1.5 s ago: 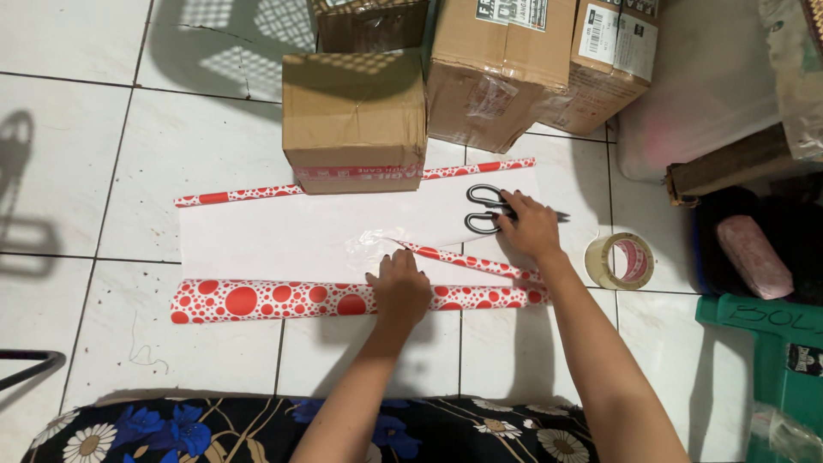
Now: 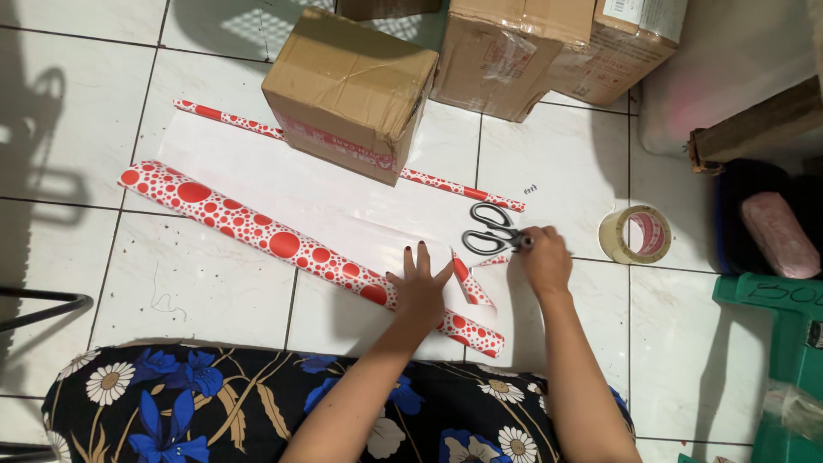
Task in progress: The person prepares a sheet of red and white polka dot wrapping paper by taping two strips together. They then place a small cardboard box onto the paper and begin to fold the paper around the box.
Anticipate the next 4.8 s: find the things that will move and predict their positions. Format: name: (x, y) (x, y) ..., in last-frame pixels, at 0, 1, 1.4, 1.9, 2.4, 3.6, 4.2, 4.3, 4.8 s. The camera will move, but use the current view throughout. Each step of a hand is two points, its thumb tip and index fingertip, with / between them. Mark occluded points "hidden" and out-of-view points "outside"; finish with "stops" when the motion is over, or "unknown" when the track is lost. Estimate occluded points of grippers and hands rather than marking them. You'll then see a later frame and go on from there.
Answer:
black and white scissors: (507, 235) (531, 225) (529, 222) (583, 233) hidden (597, 237) stops
red and white polka dot wrapping paper: (321, 219) (339, 214) stops
small piece of clear tape: hidden hidden hidden hidden hidden hidden (599, 56) (600, 57) (643, 70)
left hand: (431, 303)/(450, 263) (489, 302)/(504, 272) (485, 308)/(511, 277) (485, 306)/(510, 277) (490, 303)/(510, 276) (486, 307)/(509, 275) (488, 317)/(512, 275) (488, 312)/(512, 273) (487, 309)/(511, 274)
right hand: (527, 245)/(526, 229) (531, 269)/(537, 242) (522, 251)/(516, 223) (579, 252)/(573, 224) (562, 117)/(568, 103) (572, 88)/(564, 90) (598, 71)/(600, 72) (595, 71)/(595, 76) (638, 79)/(637, 81)

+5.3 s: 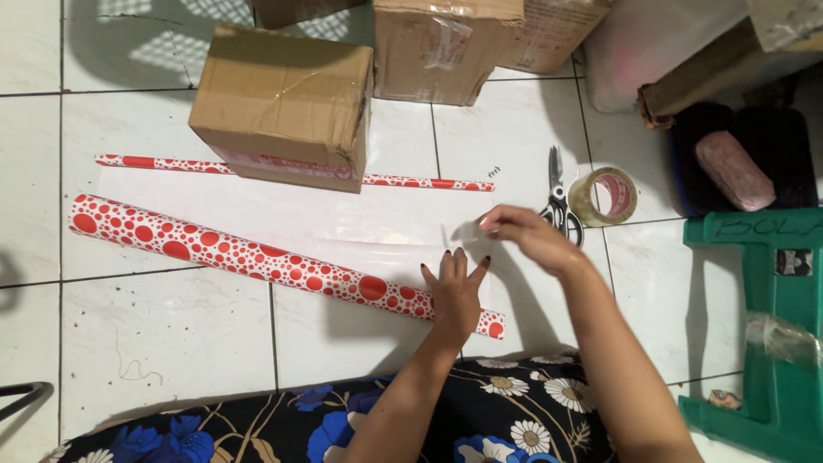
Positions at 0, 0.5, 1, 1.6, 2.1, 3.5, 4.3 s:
small piece of clear tape: (465, 231) (475, 251) (478, 252) (475, 255) (474, 256) (468, 255) hidden
left hand: (468, 288)/(484, 260) (468, 294)/(483, 264) (467, 297)/(487, 273) (467, 308)/(483, 299) (463, 305)/(475, 279) (464, 293)/(458, 255) (462, 295)/(452, 257)
right hand: (495, 233)/(480, 231) (506, 265)/(491, 257) (504, 262)/(487, 254) (493, 257)/(483, 256) (486, 253)/(484, 255) (475, 255)/(494, 256) (466, 248)/(512, 236)

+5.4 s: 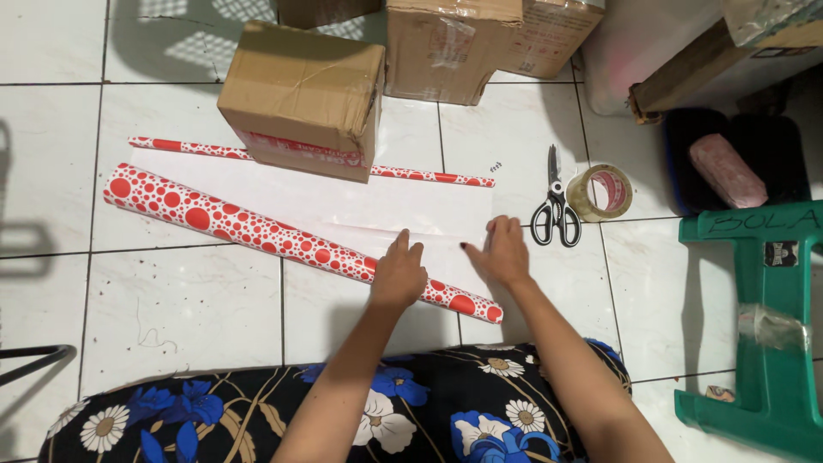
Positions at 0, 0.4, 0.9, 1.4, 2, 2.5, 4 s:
roll of clear packing tape: (599, 193) (599, 193) (599, 193) (599, 193) (592, 189) (460, 224) (382, 257)
red and white polka dot wrapping paper: (306, 213) (303, 216) (319, 233) (312, 234) (302, 235) stops
left hand: (418, 269)/(417, 249) (415, 273)/(414, 257) (340, 280)/(318, 275) (356, 301)/(366, 241) (386, 283)/(379, 237) (350, 242)/(365, 228) (360, 245)/(364, 247)
right hand: (465, 246)/(493, 229) (440, 241)/(455, 228) (427, 261)/(426, 246) (419, 258)/(417, 231) (572, 208)/(580, 201) (488, 239)/(479, 227) (405, 265)/(396, 254)

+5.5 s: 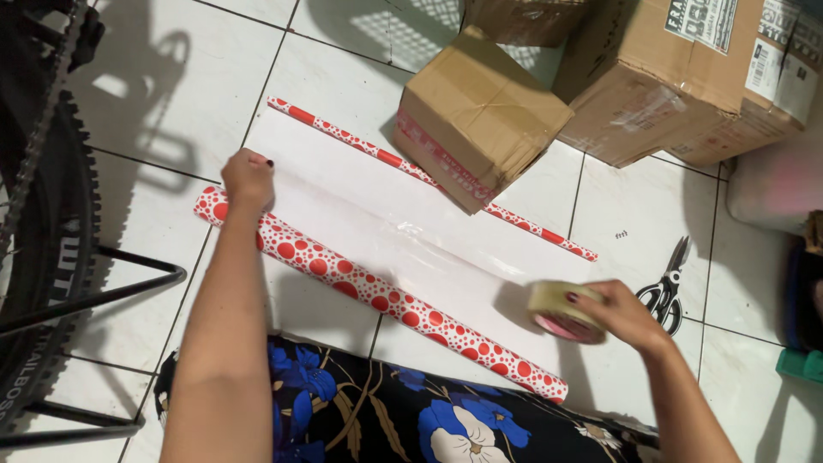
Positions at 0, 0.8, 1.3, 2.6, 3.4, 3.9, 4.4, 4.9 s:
roll of clear packing tape: (567, 310) (633, 341) (625, 336) (598, 321) (594, 319) (596, 319) (602, 320) (603, 320)
left hand: (271, 168)/(267, 169) (260, 157)/(257, 157) (265, 156)/(259, 158) (256, 160)/(250, 160) (259, 157)/(252, 159) (261, 161)/(241, 149) (279, 168)/(272, 156) (331, 216)/(310, 178)
right hand: (572, 302)/(566, 305) (655, 340)/(644, 334) (634, 337)/(634, 333) (591, 319)/(619, 324) (585, 316)/(617, 324) (587, 315)/(620, 320) (591, 315)/(623, 321) (593, 315)/(625, 325)

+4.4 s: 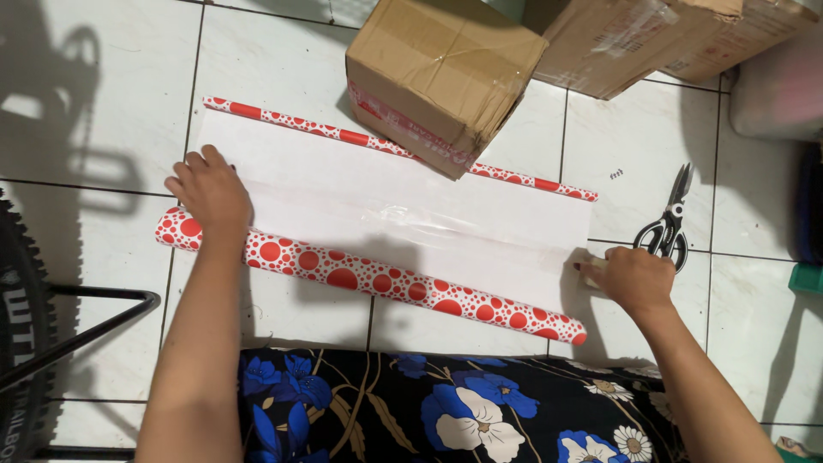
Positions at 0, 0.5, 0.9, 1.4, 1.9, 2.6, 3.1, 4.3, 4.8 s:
roll of clear packing tape: (593, 271) (594, 272) (595, 271) (601, 274) (599, 271) (601, 271) (599, 269) (630, 269) (629, 270)
red and white polka dot wrapping paper: (388, 221) (386, 218) (388, 221) (392, 216) (386, 210) (390, 213) (392, 210) (404, 209) (408, 208)
left hand: (222, 172)/(211, 160) (291, 214)/(259, 177) (331, 232)/(291, 187) (452, 282)/(421, 223) (495, 293)/(470, 235) (502, 273)/(464, 219) (535, 298)/(505, 247) (568, 303)/(564, 254) (589, 302)/(592, 250)
right hand: (581, 269)/(614, 270) (583, 269)/(617, 273) (584, 269)/(618, 270) (588, 271)/(622, 271) (587, 270)/(620, 272) (586, 271)/(621, 276) (589, 268)/(621, 272) (634, 266)/(646, 265) (659, 250)/(650, 247)

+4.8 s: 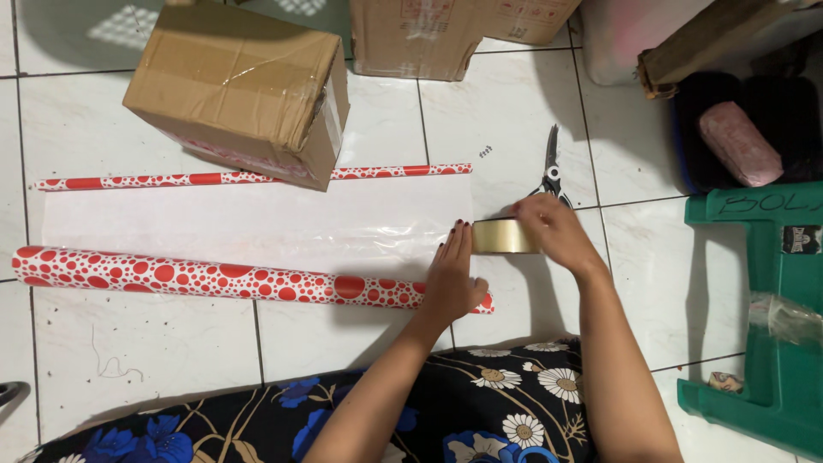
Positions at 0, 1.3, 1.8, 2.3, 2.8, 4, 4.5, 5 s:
black and white scissors: (552, 177) (496, 327) (464, 289) (458, 285) (473, 285) (568, 252) stops
roll of clear packing tape: (504, 235) (482, 214) (486, 216) (487, 215) (480, 200) (439, 190) (504, 186) (540, 160)
red and white polka dot wrapping paper: (255, 231) (263, 215) (263, 215) (263, 215) (263, 215) (263, 215) (263, 215) (263, 253)
left hand: (474, 277)/(464, 225) (468, 226)/(459, 196) (471, 227)/(456, 195) (473, 229)/(463, 196) (461, 212)/(449, 184) (415, 203)/(405, 186) (429, 225)/(422, 213) (318, 276)/(301, 277)
right hand: (522, 210)/(520, 208) (504, 367)/(520, 336) (461, 314)/(488, 307) (449, 306)/(476, 302) (470, 309)/(494, 300) (480, 244)/(477, 208) (521, 201)/(525, 208) (401, 251)/(407, 222)

